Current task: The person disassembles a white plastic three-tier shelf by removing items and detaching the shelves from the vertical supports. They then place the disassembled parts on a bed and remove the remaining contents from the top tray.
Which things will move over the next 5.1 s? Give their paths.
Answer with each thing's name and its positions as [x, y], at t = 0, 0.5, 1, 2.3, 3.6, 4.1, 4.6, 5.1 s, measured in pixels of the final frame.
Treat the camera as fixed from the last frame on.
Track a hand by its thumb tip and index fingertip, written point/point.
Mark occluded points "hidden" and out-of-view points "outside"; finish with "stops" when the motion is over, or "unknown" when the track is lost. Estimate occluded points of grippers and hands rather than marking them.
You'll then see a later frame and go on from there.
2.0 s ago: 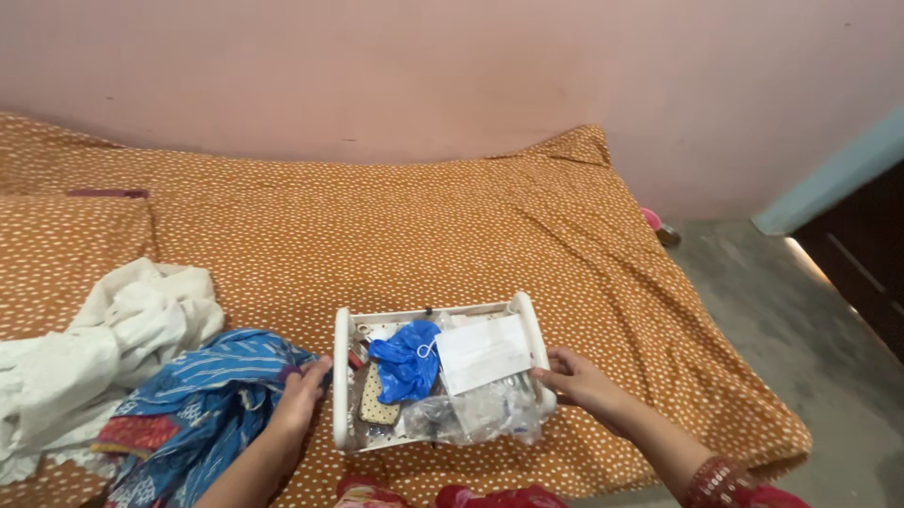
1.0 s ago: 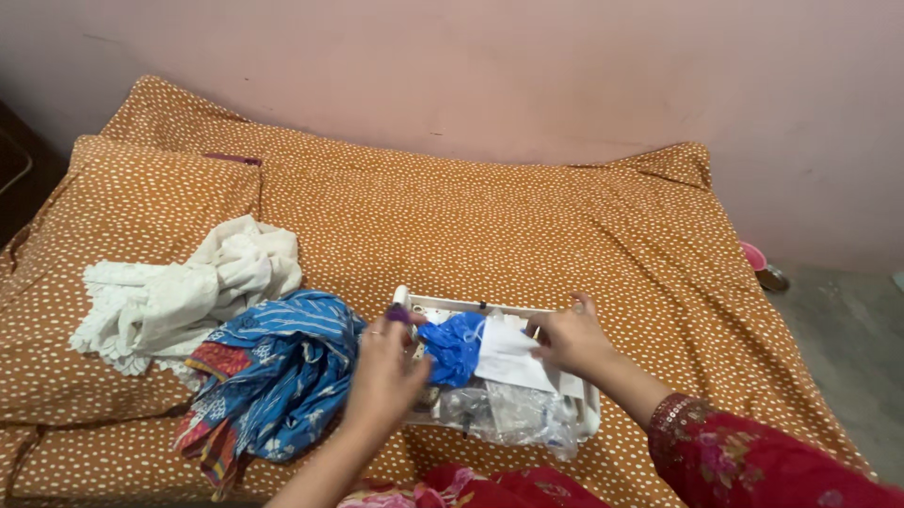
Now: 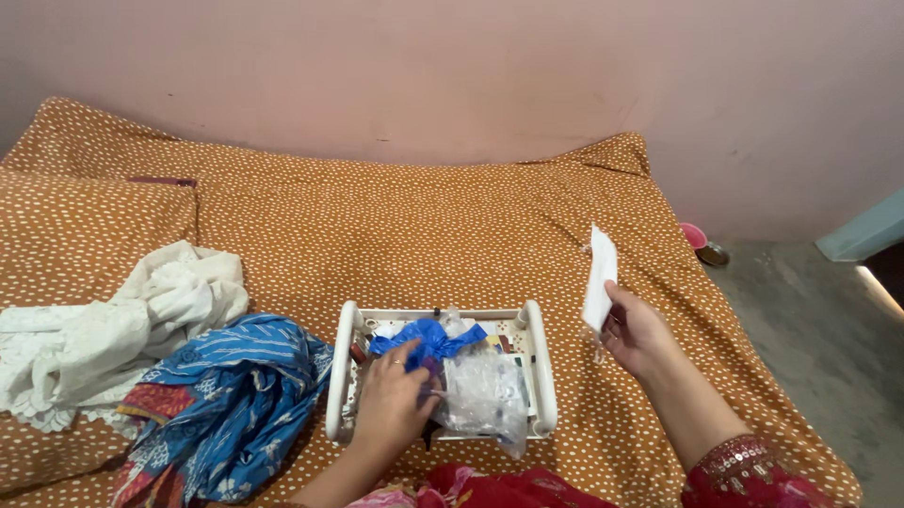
white face mask: [600, 279] [523, 315] [407, 271] stops
blue rubber gloves: [428, 341] [428, 341] [428, 341] [440, 229] [440, 269] stops
beige dotted case: [379, 391] [379, 391] [379, 391] [379, 391] [431, 316] [463, 259] [418, 302] [418, 302]
small brown medicine bottle: [359, 350] [359, 350] [359, 350] [359, 350] [359, 350] [359, 350] [385, 364] [437, 266]
left hand: [434, 401]/[428, 377] [363, 354]/[358, 334] [323, 373]/[324, 352] [347, 399]/[348, 377] [342, 422]/[328, 403] stops
right hand: [611, 287]/[601, 293] [542, 302]/[540, 280] [516, 255]/[544, 224] [459, 247]/[454, 212] [444, 314]/[442, 298] [476, 252]/[491, 260] [409, 369]/[396, 350] [445, 293]/[450, 253]

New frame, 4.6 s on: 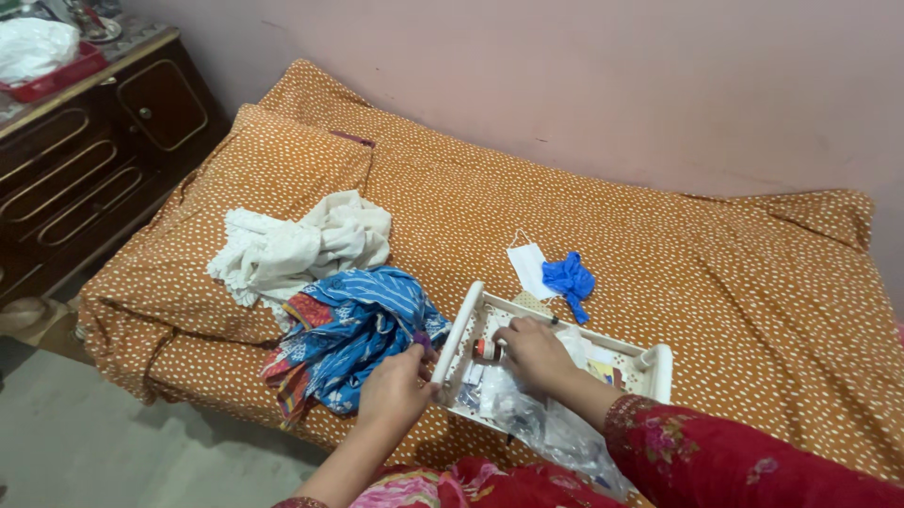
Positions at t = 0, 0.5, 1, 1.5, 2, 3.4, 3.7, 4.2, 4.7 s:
small brown medicine bottle: [487, 349] [564, 275] [626, 291] stops
clear plastic bag: [562, 428] [562, 428] [562, 428] [562, 428] [568, 442] [564, 222] stops
small clear packet: [470, 392] [470, 392] [474, 391] [542, 305] hidden hidden hidden hidden hidden
stack of medicine boxes and papers: [598, 399] [598, 399] [598, 399] [598, 399] [598, 399] [586, 405] [587, 407] [580, 395] [741, 305]
right hand: [504, 363]/[497, 341] [561, 303]/[578, 267] [478, 411]/[468, 352] [532, 317]/[544, 292] [537, 455]/[497, 376] [592, 429]/[586, 335] [588, 437]/[587, 355] [581, 412]/[582, 367] [741, 301]/[740, 313]

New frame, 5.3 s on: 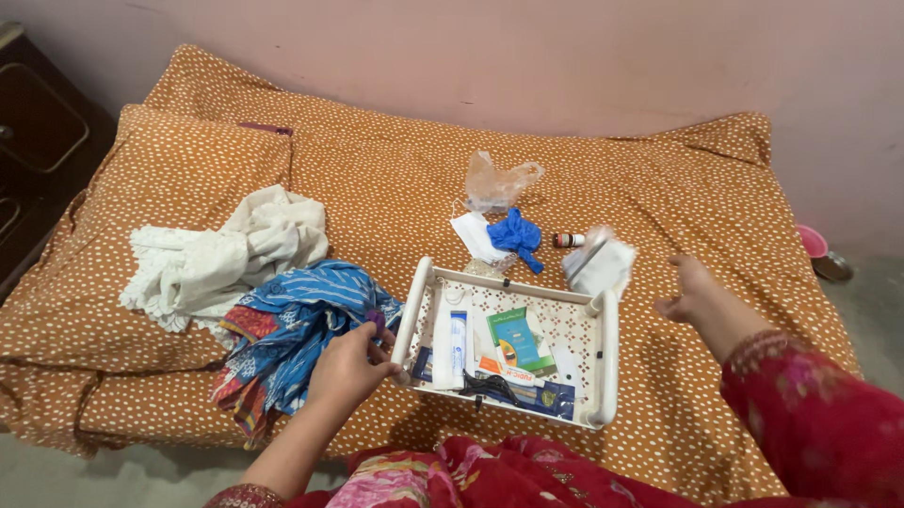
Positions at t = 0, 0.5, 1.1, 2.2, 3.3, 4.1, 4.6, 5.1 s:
small orange and white packet: [506, 371] [505, 372] [565, 314] hidden hidden hidden hidden hidden
bundle of long blue box, black cord and white packet: [490, 385] [490, 385] [490, 385] [495, 377] [498, 270] [514, 258] stops
slim blue and white tube box: [458, 346] [458, 346] [458, 346] [458, 346] [458, 346] [405, 389] [434, 389] [443, 384]
right hand: [672, 258]/[680, 287] [533, 384]/[530, 359] [564, 322]/[562, 306] [503, 392]/[505, 358] [544, 299]/[553, 280] [455, 371]/[436, 349] [482, 371]/[480, 363] [480, 387]/[473, 370]

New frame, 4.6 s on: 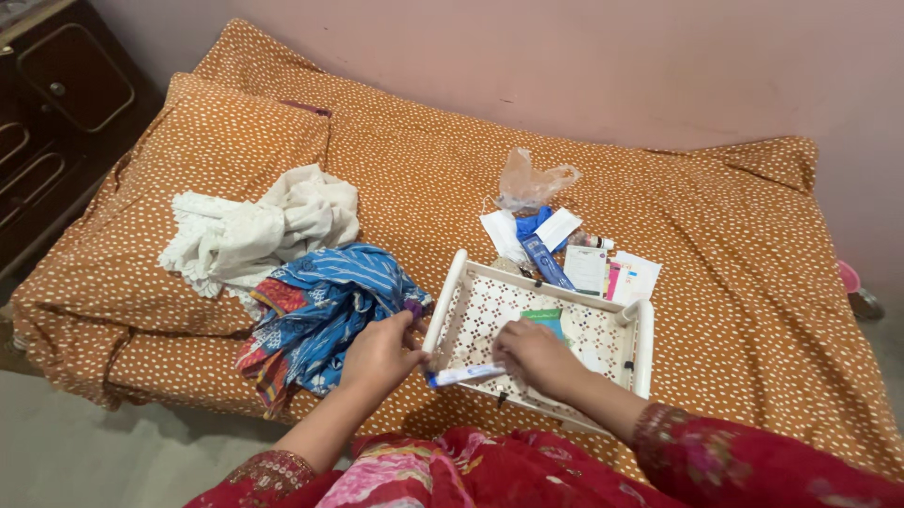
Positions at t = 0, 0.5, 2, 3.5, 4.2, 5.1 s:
slim blue and white tube box: [465, 374] [469, 372] [570, 246] stops
left hand: [425, 356]/[418, 333] [429, 356]/[424, 333] [423, 354]/[418, 334] [457, 172]/[571, 168] [415, 230]/[442, 229] [389, 266]/[410, 265]
right hand: [502, 365]/[500, 357] [499, 380]/[493, 363] [502, 386]/[504, 381] [544, 307]/[547, 287] [586, 304]/[585, 290] [527, 357]/[579, 317]

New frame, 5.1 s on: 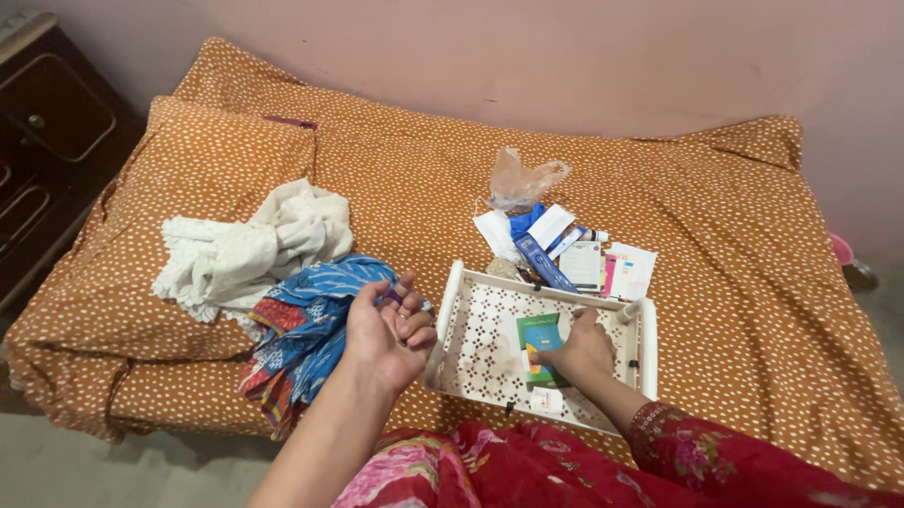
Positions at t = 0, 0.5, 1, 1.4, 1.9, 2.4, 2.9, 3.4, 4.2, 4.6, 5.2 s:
green and blue box: [542, 347] [543, 329] [531, 349] [519, 370] [462, 345] [468, 319] [466, 298] [456, 300] [468, 311] [503, 311] [587, 234]
small white paper strip: hidden hidden hidden hidden hidden [597, 364] hidden hidden [567, 328] [523, 306] [590, 233]
left hand: [387, 281]/[408, 279] [474, 303]/[458, 311] [511, 348]/[496, 352] [497, 366]/[473, 366] [455, 339]/[435, 333] [453, 312]/[442, 324] [450, 292]/[421, 308] [440, 292]/[421, 310] [453, 307]/[453, 314] [485, 306]/[478, 317] [440, 287]/[444, 293]
right hand: [532, 360]/[581, 316] [547, 329]/[565, 319] [548, 330]/[544, 322] [573, 326]/[570, 333] [596, 353]/[594, 327] [566, 394]/[571, 380] [589, 383]/[597, 350] [584, 384]/[594, 344] [586, 319]/[593, 311] [548, 309]/[553, 316] [619, 242]/[617, 254]

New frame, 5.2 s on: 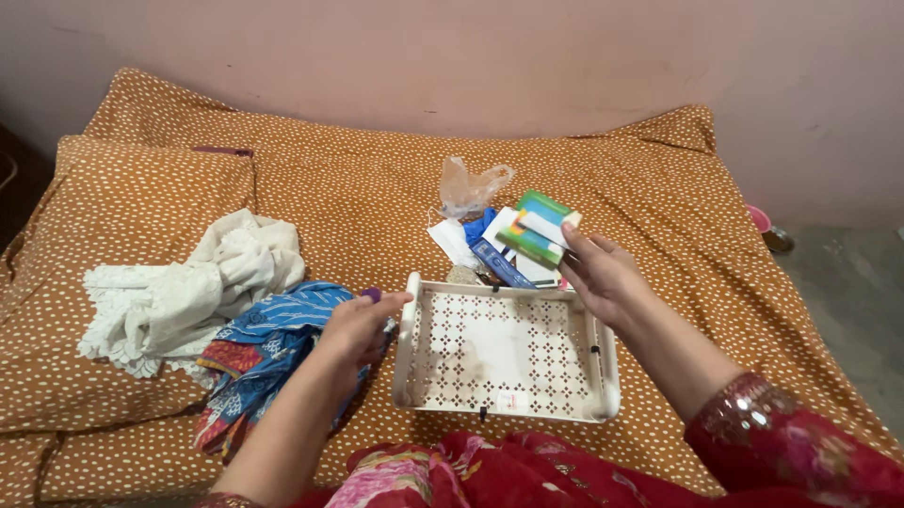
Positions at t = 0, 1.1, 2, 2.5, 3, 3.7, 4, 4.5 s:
green and blue box: [540, 229] [533, 263] [533, 263] [533, 263] hidden hidden hidden hidden
small white paper strip: [542, 227] [527, 266] [527, 266] [527, 266] hidden hidden hidden hidden
small white sachet: [511, 402] [494, 369] [502, 327] [507, 302] [527, 282] [179, 385] outside outside
left hand: [403, 300]/[408, 305] [384, 325]/[387, 333] [385, 334]/[361, 359] [387, 322]/[377, 341] [391, 354]/[370, 383] outside outside outside
right hand: [570, 234]/[570, 244] [496, 367]/[503, 358] [424, 367]/[423, 354] [508, 313]/[512, 308] [537, 292]/[536, 284] [230, 371]/[236, 344] [3, 457]/[26, 424] outside

